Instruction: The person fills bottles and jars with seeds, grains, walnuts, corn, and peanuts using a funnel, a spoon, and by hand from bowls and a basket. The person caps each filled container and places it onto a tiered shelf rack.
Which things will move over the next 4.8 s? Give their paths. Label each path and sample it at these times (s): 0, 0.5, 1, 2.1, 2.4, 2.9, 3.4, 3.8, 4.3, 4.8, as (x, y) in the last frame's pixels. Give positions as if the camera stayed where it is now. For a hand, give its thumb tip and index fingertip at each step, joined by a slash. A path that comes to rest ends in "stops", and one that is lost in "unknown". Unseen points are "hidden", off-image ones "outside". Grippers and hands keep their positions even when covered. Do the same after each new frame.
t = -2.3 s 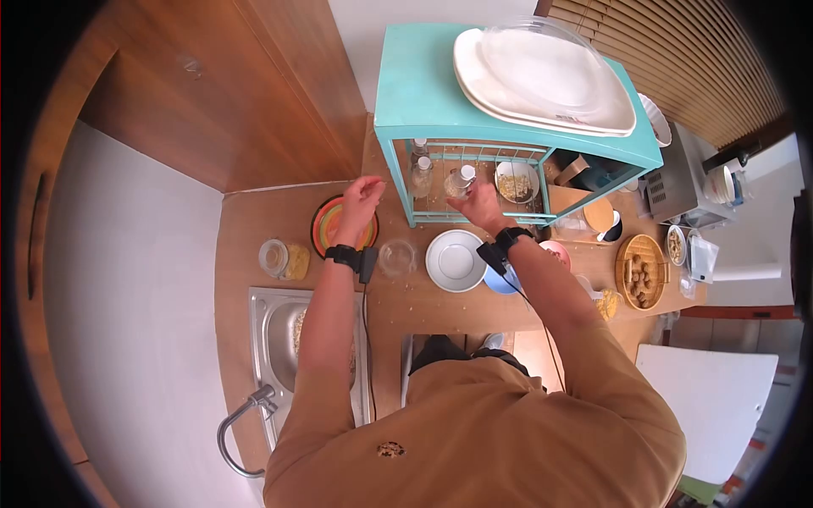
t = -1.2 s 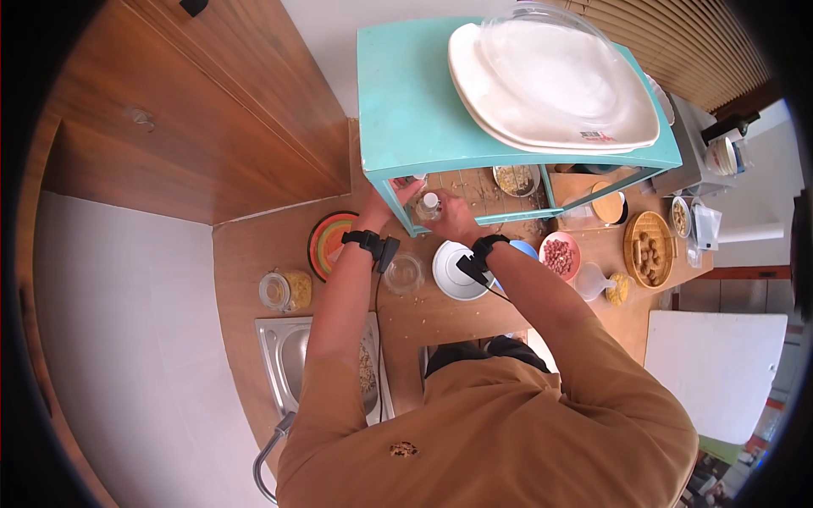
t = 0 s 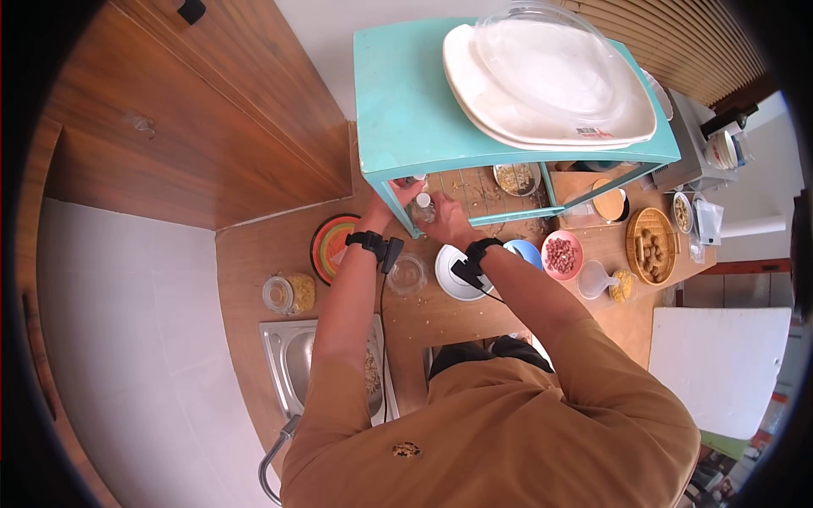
round woven basket with handles: (652, 245) (652, 245) (652, 245) (675, 260) (693, 273) (519, 311) (363, 384) (367, 384) (410, 334) (443, 332)
clear cup with handle: (406, 274) (406, 274) (406, 274) (406, 274) (406, 274) (406, 274) (404, 275) (411, 303) (514, 311) hidden
brown walnut: hidden hidden hidden hidden hidden (493, 324) (353, 409) (355, 409) (392, 359) (423, 355)
brown walnut: hidden hidden hidden hidden hidden hidden hidden hidden (397, 329) (437, 326)
brown walnut: hidden hidden hidden hidden hidden hidden hidden hidden (408, 310) (453, 312)
brown walnut: hidden hidden hidden hidden hidden hidden hidden hidden (412, 326) (453, 327)
brown walnut: hidden hidden hidden hidden hidden hidden hidden hidden (416, 341) (452, 342)
brown walnut: hidden hidden hidden hidden hidden hidden hidden hidden (431, 341) (467, 346)
brown walnut: hidden hidden hidden hidden hidden hidden hidden hidden (445, 345) (480, 353)
brown walnut: hidden hidden hidden hidden hidden hidden hidden hidden (422, 356) (454, 358)
brown walnut: hidden hidden hidden hidden hidden hidden hidden hidden (411, 371) (438, 372)
brown walnut: hidden hidden hidden hidden hidden hidden hidden hidden (426, 371) (454, 373)
brown walnut: hidden hidden hidden hidden hidden hidden hidden hidden (434, 382) (459, 385)
brown walnut: hidden hidden hidden hidden hidden hidden hidden hidden (428, 326) (468, 331)
brown walnut: hidden hidden hidden hidden hidden hidden (408, 357) (407, 358) (460, 320) (500, 334)
left hand: (423, 184)/(414, 177) (405, 187)/(396, 176) (369, 298)/(365, 311) (496, 369)/(485, 378) (537, 346)/(528, 343) (483, 353)/(475, 329) (370, 436)/(353, 417) (372, 437)/(356, 417) (398, 392)/(393, 381) (421, 388)/(411, 365)
right hand: (419, 222)/(430, 200) (422, 223)/(433, 200) (534, 306)/(537, 296) (681, 293)/(674, 290) (707, 311)/(703, 306) (574, 330)/(565, 321) (415, 278)/(426, 267) (430, 298)/(432, 292) (529, 318)/(533, 305) (504, 345)/(499, 336)

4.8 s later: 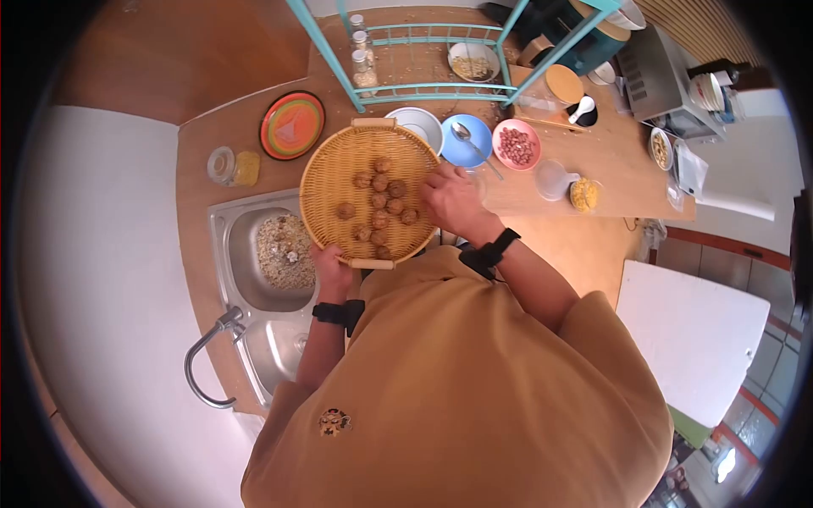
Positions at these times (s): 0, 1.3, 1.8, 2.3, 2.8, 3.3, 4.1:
round woven basket with handles: (372, 193) (362, 190) (359, 193) (378, 191) (372, 187) (375, 181) (385, 181)
brown walnut: (346, 211) (347, 204) (347, 204) (360, 201) (354, 200) (357, 195) (368, 189)
brown walnut: (362, 179) (364, 173) (367, 174) (382, 174) (375, 172) (377, 167) (391, 162)
brown walnut: (381, 165) (382, 160) (386, 163) (467, 160) hidden hidden hidden
brown walnut: (380, 182) (381, 175) (384, 179) (398, 182) (391, 176) (393, 171) (435, 160)
brown walnut: (379, 199) (380, 194) (381, 196) (393, 199) (388, 196) (390, 190) (402, 191)
brown walnut: (395, 206) (397, 197) (398, 200) (410, 201) (404, 199) (471, 171) hidden
brown walnut: (409, 216) (410, 210) (407, 216) (421, 219) (416, 215) (426, 210) (437, 214)
brown walnut: (380, 218) (380, 211) (382, 214) (394, 217) (389, 214) (391, 209) (403, 208)
brown walnut: (361, 232) (364, 225) (362, 227) (371, 224) (367, 222) (369, 218) (379, 214)
brown walnut: (379, 236) (381, 229) (379, 232) (388, 233) (383, 231) (385, 226) (393, 224)
brown walnut: (384, 251) (394, 241) (391, 244) (400, 245) (397, 241) (400, 236) (407, 236)
brown walnut: (396, 188) (476, 172) hidden hidden hidden hidden hidden
left hand: (340, 249)/(333, 222) (344, 241)/(332, 211) (340, 241)/(331, 212) (350, 238)/(342, 208) (344, 236)/(337, 207) (347, 231)/(339, 203) (353, 226)/(347, 198)
right hand: (433, 202)/(427, 191) (465, 179)/(472, 167) (458, 174)/(457, 162) (461, 171)/(460, 159) (454, 185)/(459, 170) (465, 178)/(472, 168) (424, 173)/(428, 158)

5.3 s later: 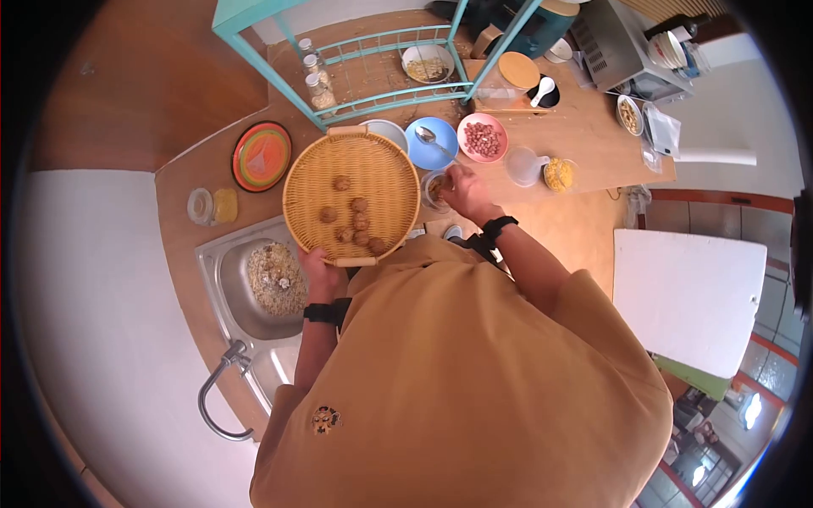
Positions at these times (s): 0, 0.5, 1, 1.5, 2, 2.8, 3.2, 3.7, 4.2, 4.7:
round woven basket with handles: (351, 197) (368, 197) (348, 194) (357, 195) (344, 195) (355, 197) (352, 196) (354, 191) (346, 194) (368, 193)
brown walnut: (342, 183) (363, 180) (444, 182) hidden hidden hidden hidden hidden hidden hidden
brown walnut: (358, 204) (376, 205) (355, 202) (362, 202) (441, 189) hidden hidden hidden hidden hidden
brown walnut: (361, 221) (375, 223) (357, 219) (366, 220) (357, 219) (404, 191) (443, 182) hidden hidden hidden
brown walnut: (376, 245) (388, 248) (373, 242) (381, 244) (373, 241) (384, 244) (380, 242) (380, 235) (439, 187) hidden
right hand: (446, 187)/(448, 173) (387, 186)/(376, 168) (448, 188)/(450, 176) (384, 207)/(369, 195) (448, 194)/(445, 185) (410, 209)/(403, 191) (445, 193)/(452, 180) (382, 242)/(380, 230) (437, 187)/(446, 179) (348, 226)/(340, 209)

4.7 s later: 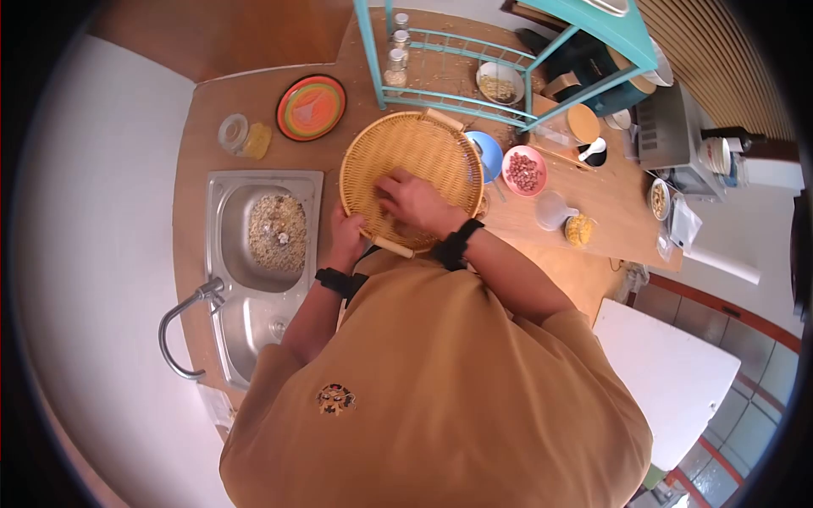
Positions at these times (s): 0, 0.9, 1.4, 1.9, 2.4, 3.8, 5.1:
round woven basket with handles: (410, 182) (383, 170) (389, 171) (386, 171) (390, 175) (338, 175) (313, 200)
clear cup with handle: (483, 206) (483, 206) (483, 206) (483, 206) hidden (469, 206) (441, 53)
brown walnut: (390, 218) (397, 212) (456, 185) (473, 201) hidden hidden hidden
left hand: (364, 219)/(361, 191) (344, 220)/(338, 192) (350, 220)/(343, 188) (346, 221)/(337, 189) (351, 222)/(343, 191) (315, 234)/(297, 211) (304, 266)/(286, 244)
right hand: (383, 206)/(381, 186) (470, 192)/(472, 185) (455, 183)/(462, 174) (476, 210)/(479, 201) (436, 195)/(437, 184) (482, 218)/(485, 221) (447, 59)/(453, 70)

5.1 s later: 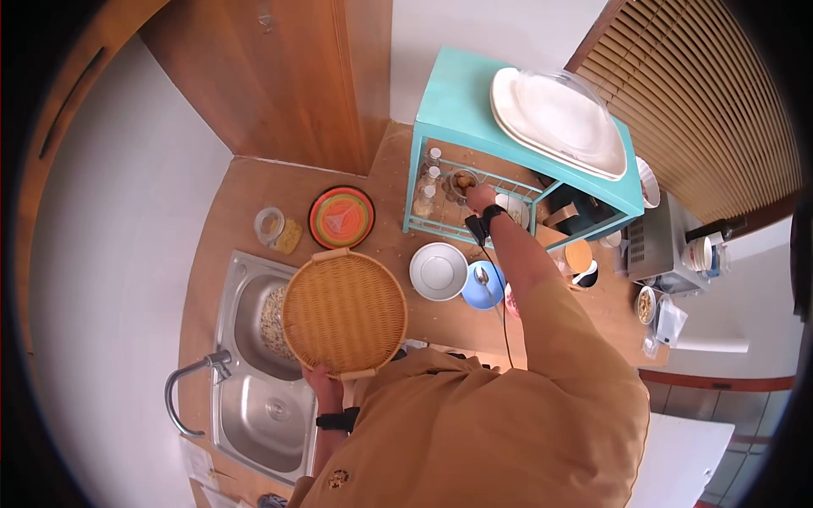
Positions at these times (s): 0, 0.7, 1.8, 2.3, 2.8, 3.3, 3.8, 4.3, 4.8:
round woven basket with handles: (344, 314) (344, 314) (426, 316) (625, 326) (617, 324) (614, 315) stops
left hand: (326, 367)/(310, 344) (326, 369)/(311, 344) (367, 354)/(369, 329) (409, 337)/(415, 339) (402, 366)/(402, 365) (409, 364)/(408, 363) (414, 355)/(413, 355) (283, 241)/(263, 230) (284, 226)/(263, 203)
right hand: (467, 192)/(470, 202) (466, 189)/(465, 199) (481, 322)/(485, 309) (619, 370)/(612, 368) (607, 349)/(602, 347) (578, 343)/(586, 341) (572, 350)/(567, 358) (568, 376)/(557, 386) (521, 415)/(518, 418)

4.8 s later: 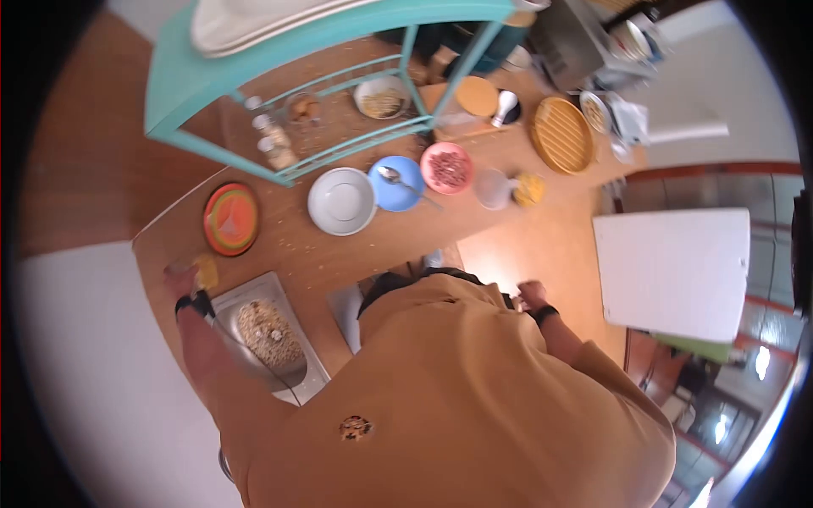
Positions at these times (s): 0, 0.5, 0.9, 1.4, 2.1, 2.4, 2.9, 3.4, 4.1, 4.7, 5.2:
clear jar of corn: (198, 272) (251, 289) (407, 248) (403, 236) (402, 236) (403, 235) (408, 234) (408, 233) (403, 229) (395, 234) (395, 234)
round clear jar lid: (178, 273) (233, 294) (402, 250) (403, 238) (399, 236) (401, 236) (405, 233) (406, 233) (397, 239) (349, 259) (350, 254)
left hand: (194, 268)/(167, 264) (253, 310)/(225, 276) (403, 266)/(398, 228) (413, 257)/(390, 215) (414, 254)/(385, 218) (414, 254)/(385, 216) (416, 250)/(391, 213) (418, 250)/(396, 211) (415, 252)/(390, 218) (354, 264)/(354, 258) (348, 261)/(352, 258)
right hand: (520, 286)/(519, 291) (498, 254)/(499, 254) (437, 248)/(432, 232) (421, 213)/(421, 218) (412, 218)/(419, 214) (423, 211)/(421, 219) (423, 212)/(425, 212) (419, 220)/(419, 209) (421, 208)/(415, 207) (438, 229)/(441, 240) (540, 192)/(540, 199)

